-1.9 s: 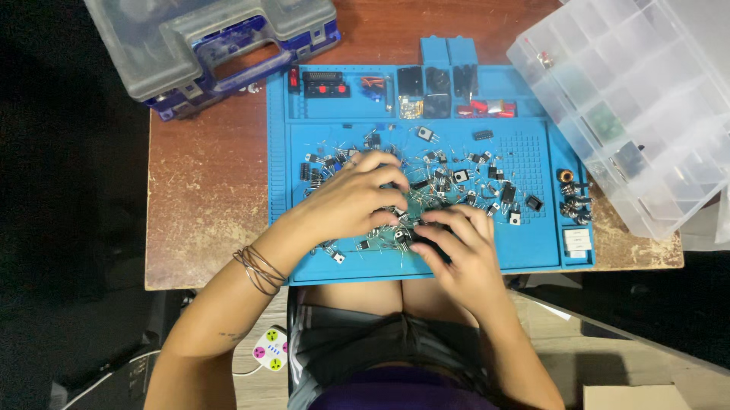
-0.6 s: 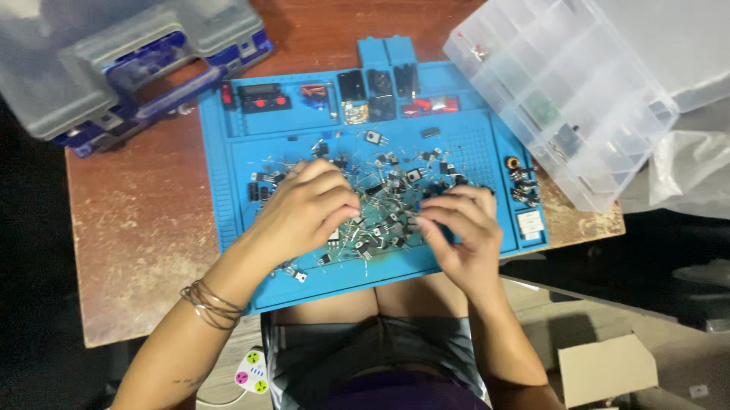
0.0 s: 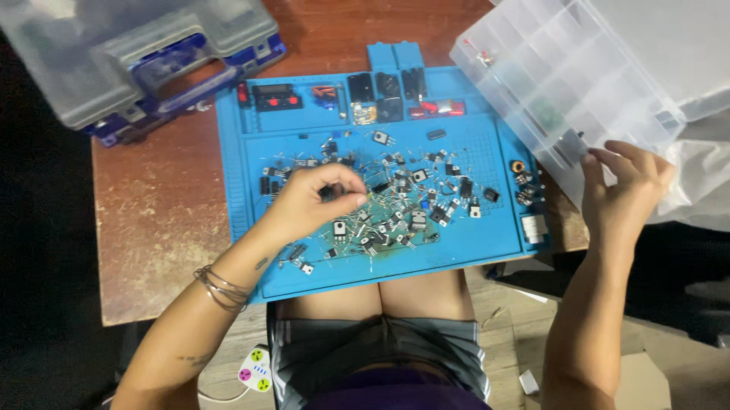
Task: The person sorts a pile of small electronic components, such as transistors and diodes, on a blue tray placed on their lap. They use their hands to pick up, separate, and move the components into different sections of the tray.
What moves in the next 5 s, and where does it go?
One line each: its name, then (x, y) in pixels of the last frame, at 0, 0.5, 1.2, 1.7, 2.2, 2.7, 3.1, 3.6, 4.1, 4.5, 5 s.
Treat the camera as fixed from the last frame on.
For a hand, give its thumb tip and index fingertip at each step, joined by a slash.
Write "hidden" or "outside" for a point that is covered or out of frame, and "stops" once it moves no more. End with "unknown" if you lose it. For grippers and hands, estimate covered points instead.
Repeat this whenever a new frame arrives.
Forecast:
small diode with wire leads: (367, 195) (369, 204) (502, 200) (577, 153) hidden hidden hidden hidden hidden hidden hidden
small diode with wire leads: hidden hidden hidden hidden (365, 213) (365, 214) (367, 213) (408, 215) (379, 226) (432, 215) (604, 164)
left hand: (364, 199)/(362, 196) (366, 200)/(365, 193) (347, 246)/(346, 236) (368, 229)/(361, 224) (370, 218)/(360, 206) (370, 214)/(345, 215) (369, 211)/(343, 224) (368, 213)/(338, 222) (377, 223)/(345, 229) (360, 209)/(351, 211) (343, 215)/(338, 216)
right hand: (589, 154)/(589, 154) (372, 207)/(372, 202) (507, 201)/(509, 204) (585, 155)/(585, 155) (392, 231)/(402, 201) (368, 221)/(368, 211) (377, 215)/(370, 212) (417, 216)/(411, 211) (374, 237)/(382, 218) (436, 215)/(435, 216) (619, 164)/(616, 168)

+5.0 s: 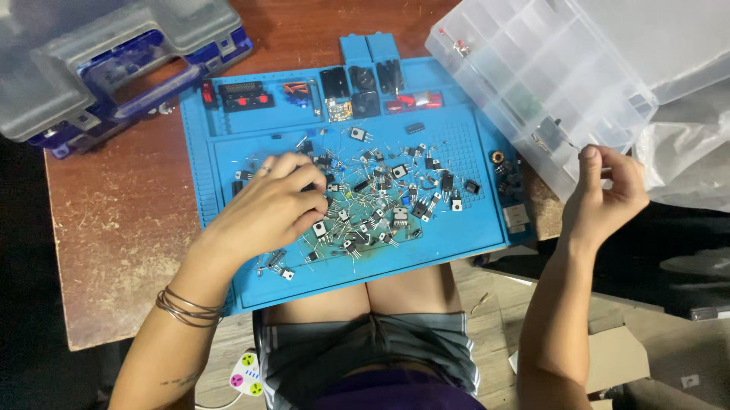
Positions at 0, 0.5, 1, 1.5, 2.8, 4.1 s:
small diode with wire leads: hidden hidden (334, 202) (335, 222) (544, 151) hidden
left hand: (320, 215)/(315, 216) (321, 218)/(316, 212) (333, 200)/(333, 200) (345, 215)/(342, 214) (339, 203)/(336, 201) (346, 212)/(350, 209)
right hand: (592, 147)/(590, 152) (516, 164)/(527, 152) (325, 225)/(333, 212) (331, 225)/(335, 227) (554, 150)/(557, 148) (353, 207)/(354, 203)

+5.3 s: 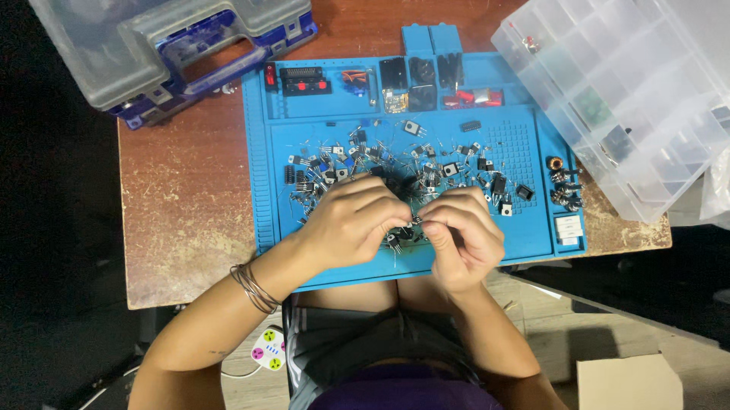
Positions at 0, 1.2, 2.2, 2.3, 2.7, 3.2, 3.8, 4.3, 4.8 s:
small diode with wire leads: hidden (395, 205) (399, 220) (399, 228) (500, 211) (635, 188) (618, 167) hidden hidden
small diode with wire leads: hidden hidden hidden hidden hidden hidden (393, 183) (394, 184) (398, 201)
left hand: (410, 216)/(412, 220) (393, 190)/(396, 190) (401, 203)/(399, 210) (392, 190)/(392, 199) (379, 222)/(378, 212) (375, 213)/(376, 208) (388, 185)/(388, 178) (391, 189)/(387, 168) (397, 201)/(385, 181)
right hand: (427, 219)/(422, 222) (561, 178)/(570, 163) (403, 225)/(409, 234) (408, 225)/(413, 237) (502, 212)/(500, 230) (648, 191)/(655, 200) (628, 165)/(648, 170) (538, 171)/(544, 164) (398, 202)/(400, 198)

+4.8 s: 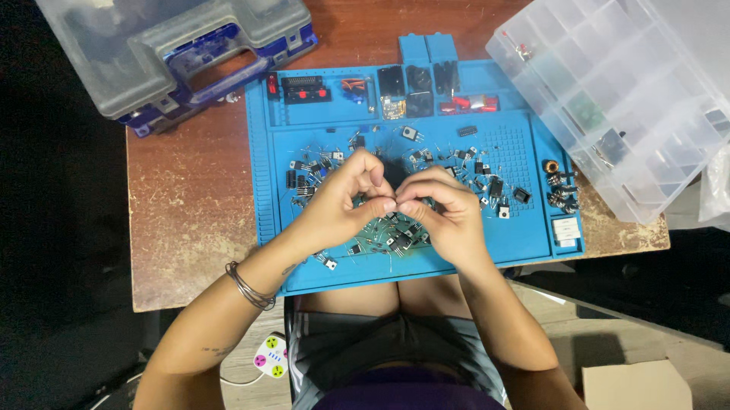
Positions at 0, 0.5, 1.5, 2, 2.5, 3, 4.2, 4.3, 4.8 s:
small diode with wire leads: (396, 203) (424, 195) hidden hidden hidden hidden hidden hidden hidden
small diode with wire leads: hidden (397, 210) (388, 179) (390, 191) (474, 200) (608, 163) hidden hidden hidden
small diode with wire leads: hidden hidden hidden hidden hidden (376, 200) (395, 199) (399, 202) (393, 204)
left hand: (395, 203)/(383, 184) (397, 204)/(376, 188) (383, 178)/(377, 155) (390, 192)/(382, 168) (387, 211)/(382, 202) (376, 206)/(369, 201) (395, 207)/(398, 187) (396, 203)/(399, 200) (394, 198)/(391, 201)
right hand: (395, 204)/(397, 200) (431, 190)/(424, 195) (614, 161)/(622, 147) (387, 194)/(392, 194) (475, 200)/(476, 198) (617, 170)/(617, 172) (397, 194)/(398, 197) (400, 193)/(402, 199) (397, 205)/(391, 201)

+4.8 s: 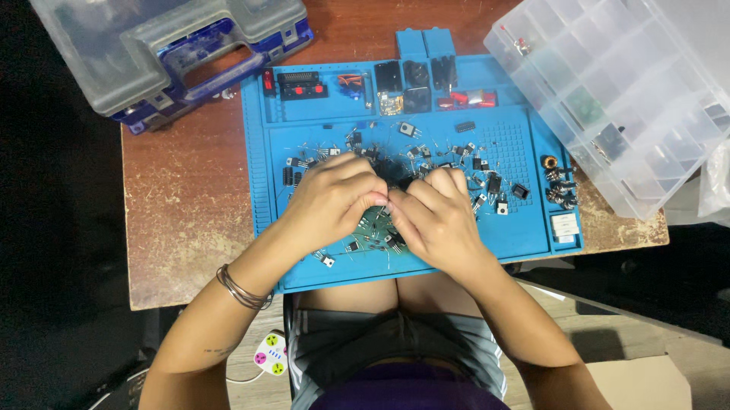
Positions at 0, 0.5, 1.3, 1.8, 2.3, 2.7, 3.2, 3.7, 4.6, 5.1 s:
small diode with wire leads: (388, 202) (396, 208) (516, 196) hidden hidden hidden hidden hidden hidden hidden
left hand: (389, 195)/(386, 198) (392, 201)/(388, 207) (385, 197)/(384, 203) (387, 194)/(382, 185) (379, 223)/(379, 205) (386, 215)/(381, 206) (414, 207)/(408, 189) (408, 190)/(407, 188) (404, 191)/(397, 192) (411, 200)/(407, 199)
right hand: (391, 202)/(386, 198) (405, 212)/(399, 207) (516, 193)/(518, 202) (633, 162)/(622, 150) (534, 181)/(533, 173) (429, 195)/(416, 187) (420, 196)/(425, 196) (411, 192)/(414, 192) (411, 189)/(412, 194) (414, 206)/(413, 195)

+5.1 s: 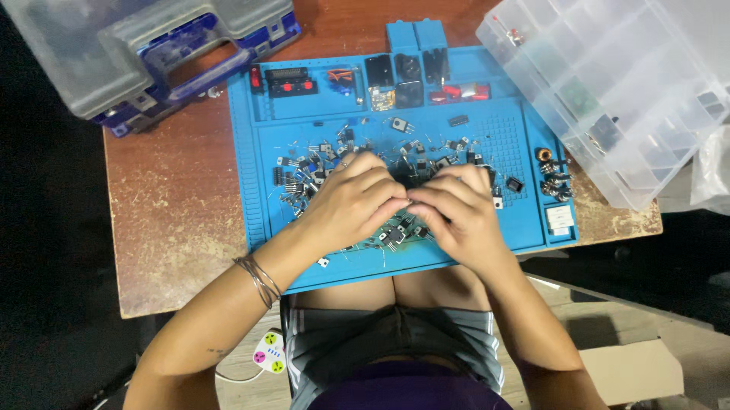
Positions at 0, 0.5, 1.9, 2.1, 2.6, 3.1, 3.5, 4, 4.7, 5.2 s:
small diode with wire leads: (408, 202) (497, 181) hidden hidden hidden hidden hidden hidden hidden hidden
small diode with wire leads: hidden hidden hidden (399, 189) (403, 196) (402, 204) (406, 204) (412, 210) hidden hidden
left hand: (405, 199)/(401, 198) (398, 192)/(397, 192) (388, 192)/(389, 186) (392, 193)/(394, 187) (401, 194)/(397, 196) (394, 199)/(387, 208) (402, 204)/(398, 204) (406, 207)/(404, 209) (396, 191)/(388, 192) (398, 232)/(402, 200)
right hand: (409, 206)/(407, 195) (500, 177)/(501, 182) (436, 195)/(438, 191) (437, 189)/(443, 189) (407, 197)/(404, 191) (420, 199)/(418, 204) (412, 202)/(410, 204) (416, 208)/(411, 207) (615, 153)/(617, 140) (445, 209)/(435, 200)

